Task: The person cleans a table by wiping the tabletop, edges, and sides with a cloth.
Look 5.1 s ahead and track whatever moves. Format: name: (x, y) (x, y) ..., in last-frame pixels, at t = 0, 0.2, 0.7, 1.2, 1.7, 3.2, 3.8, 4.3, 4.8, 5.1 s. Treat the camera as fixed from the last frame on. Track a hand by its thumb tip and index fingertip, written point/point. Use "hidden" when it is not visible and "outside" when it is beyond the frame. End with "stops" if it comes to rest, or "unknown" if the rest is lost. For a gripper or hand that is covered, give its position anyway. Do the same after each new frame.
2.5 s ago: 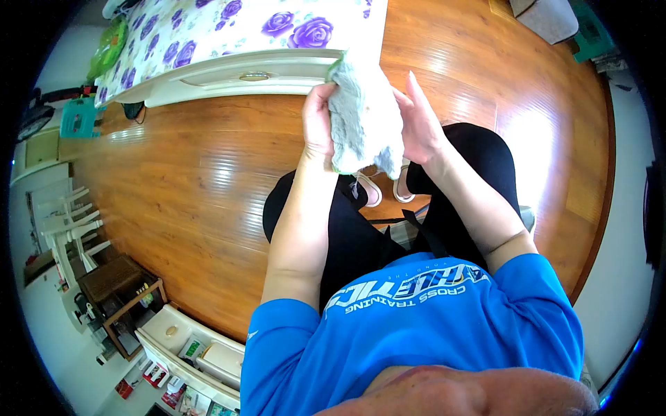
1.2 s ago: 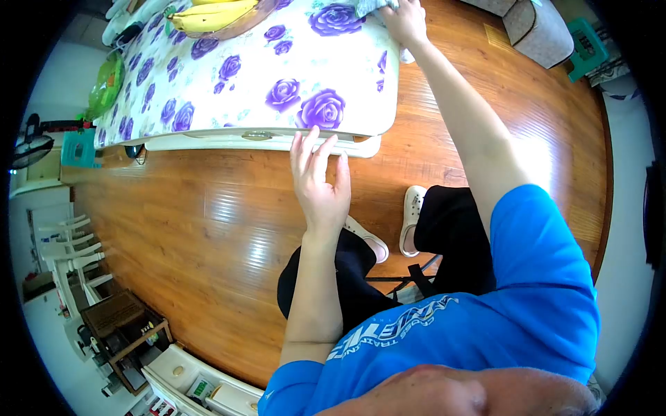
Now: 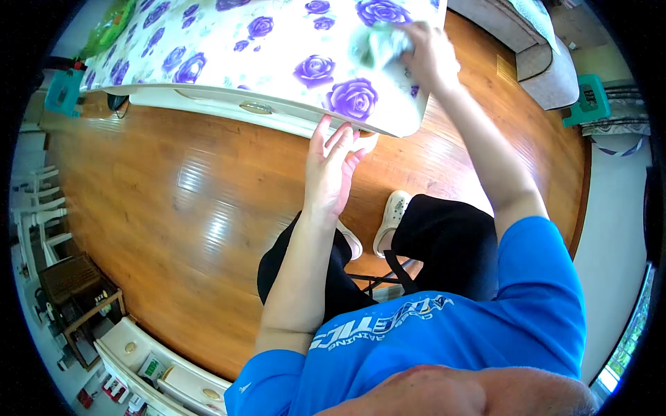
gray cloth with green trim: (381, 46) (398, 5) (360, 75) (329, 85) (306, 10) (242, 79) (210, 89) (185, 89) (300, 96) (261, 92)
left hand: (345, 132)/(328, 118) (343, 130)/(330, 113) (342, 146)/(332, 128) (314, 137)/(315, 129) (318, 137)/(320, 128) (269, 100)/(274, 97) (242, 108)/(262, 102) (228, 113)/(244, 109) (234, 90)/(243, 96) (228, 93)/(244, 90)
right hand: (404, 55)/(397, 27) (418, 14)/(419, 1) (389, 76)/(363, 52) (350, 81)/(319, 64) (326, 14)/outside (248, 116)/(228, 86) (212, 100)/(203, 82) (181, 99)/(186, 79) (301, 114)/(293, 94) (259, 101)/(258, 80)

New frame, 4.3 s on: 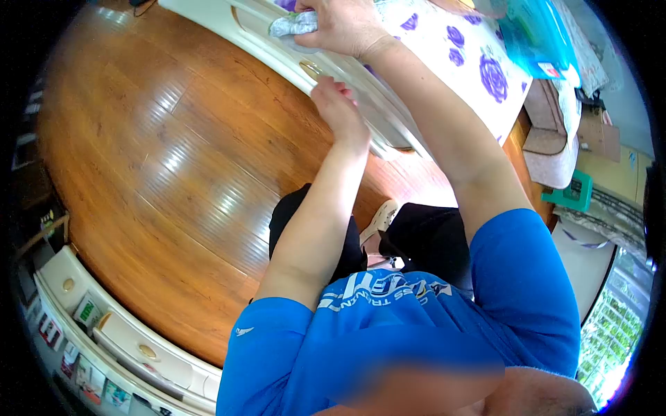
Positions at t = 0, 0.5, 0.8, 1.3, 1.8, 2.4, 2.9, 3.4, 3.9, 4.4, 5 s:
gray cloth with green trim: (299, 23) (424, 120) (391, 90) (479, 194) (508, 149) (497, 107) (484, 32) (413, 39) (442, 162) (464, 60) (492, 60)
left hand: (321, 76)/(334, 81) (351, 62)/(343, 68) (344, 61)/(348, 63) (369, 51)/(333, 60) (361, 58)/(339, 62) (374, 56)/(348, 60) stops
right hand: (291, 32)/(302, 12) (412, 133)/(423, 116) (383, 96)/(396, 77) (470, 196)/(483, 187) (496, 159)/(508, 145) (480, 99)/(500, 96) (473, 33)/(489, 42) (410, 51)/(427, 36) (431, 167)/(445, 148) (454, 67)/(474, 56) (495, 59)/(505, 60)

